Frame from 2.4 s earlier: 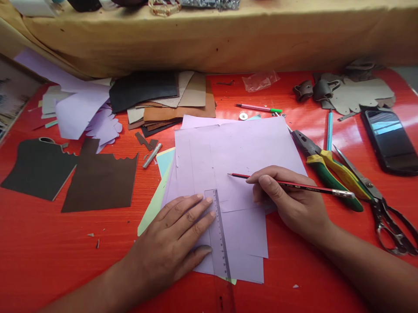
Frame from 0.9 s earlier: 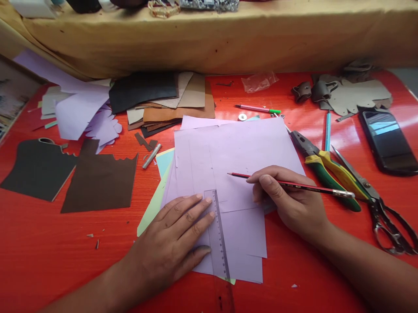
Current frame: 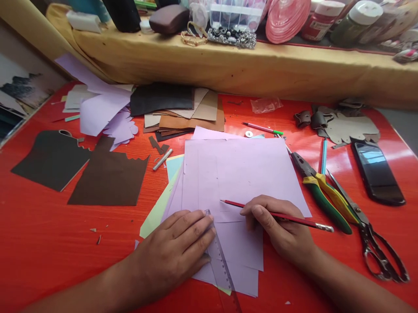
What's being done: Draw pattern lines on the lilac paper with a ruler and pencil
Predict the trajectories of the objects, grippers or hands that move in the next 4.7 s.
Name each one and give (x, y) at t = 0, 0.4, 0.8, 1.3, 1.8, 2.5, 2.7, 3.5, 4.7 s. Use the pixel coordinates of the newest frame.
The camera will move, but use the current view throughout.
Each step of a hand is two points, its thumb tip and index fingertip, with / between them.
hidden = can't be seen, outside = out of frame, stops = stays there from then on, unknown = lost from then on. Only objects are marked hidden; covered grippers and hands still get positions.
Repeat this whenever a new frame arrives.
clear plastic ruler: (217, 260) (217, 260) (217, 261) (218, 261) (218, 261) (219, 260) (219, 262) (219, 260) (227, 250)
red and black pencil: (277, 216) (275, 214) (274, 214) (274, 216) (273, 216) (272, 214) (273, 216) (274, 215) (285, 211)
left hand: (208, 249)/(216, 231) (208, 249)/(215, 232) (209, 250)/(215, 233) (209, 251)/(216, 233) (209, 249)/(216, 231) (209, 248)/(217, 232) (209, 249)/(217, 232) (208, 249)/(216, 232) (199, 243)/(206, 222)
right hand: (250, 204)/(240, 218) (249, 204)/(239, 218) (248, 204)/(239, 218) (247, 205)/(241, 219) (246, 205)/(241, 220) (248, 204)/(239, 219) (248, 205)/(239, 220) (248, 204)/(239, 217) (262, 198)/(249, 211)

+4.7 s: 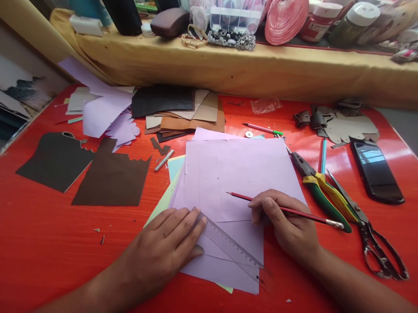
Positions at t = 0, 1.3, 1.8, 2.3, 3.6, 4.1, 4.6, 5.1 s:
clear plastic ruler: (229, 249) (238, 206) (233, 205) stops
left hand: (201, 241)/(207, 222) (200, 236)/(205, 214) stops

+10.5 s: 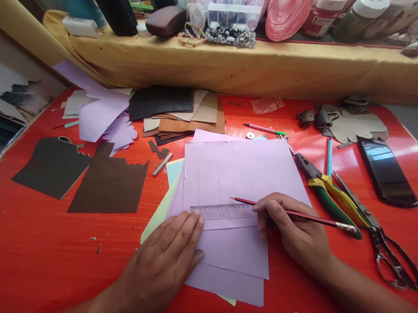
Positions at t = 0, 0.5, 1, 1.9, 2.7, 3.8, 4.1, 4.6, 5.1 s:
right hand: (266, 198)/(254, 215) (265, 199)/(253, 214) (266, 200)/(254, 214) (267, 200)/(255, 213) (267, 198)/(254, 213) (265, 198)/(253, 213) (265, 199)/(254, 214) (266, 200)/(254, 214) (275, 192)/(260, 208)

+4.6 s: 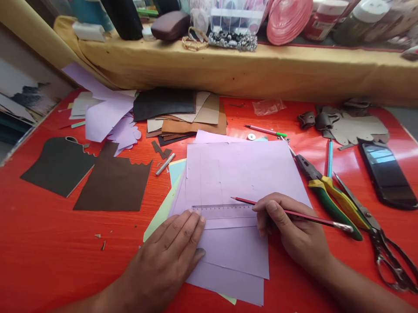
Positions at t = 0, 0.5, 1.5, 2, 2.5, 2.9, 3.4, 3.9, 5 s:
clear plastic ruler: (236, 212) (237, 214) (213, 213) (210, 213) (210, 214) (210, 213) (212, 213) (215, 213) (216, 213)
red and black pencil: (291, 213) (297, 208) (240, 202) (233, 203) (233, 204) (233, 206) (238, 205) (242, 204) (244, 200)
right hand: (267, 199)/(255, 214) (275, 192)/(261, 207) (219, 188)/(215, 214) (212, 192)/(208, 214) (210, 193)/(208, 215) (208, 194)/(210, 220) (213, 191)/(215, 219) (216, 190)/(218, 216) (220, 184)/(222, 213)

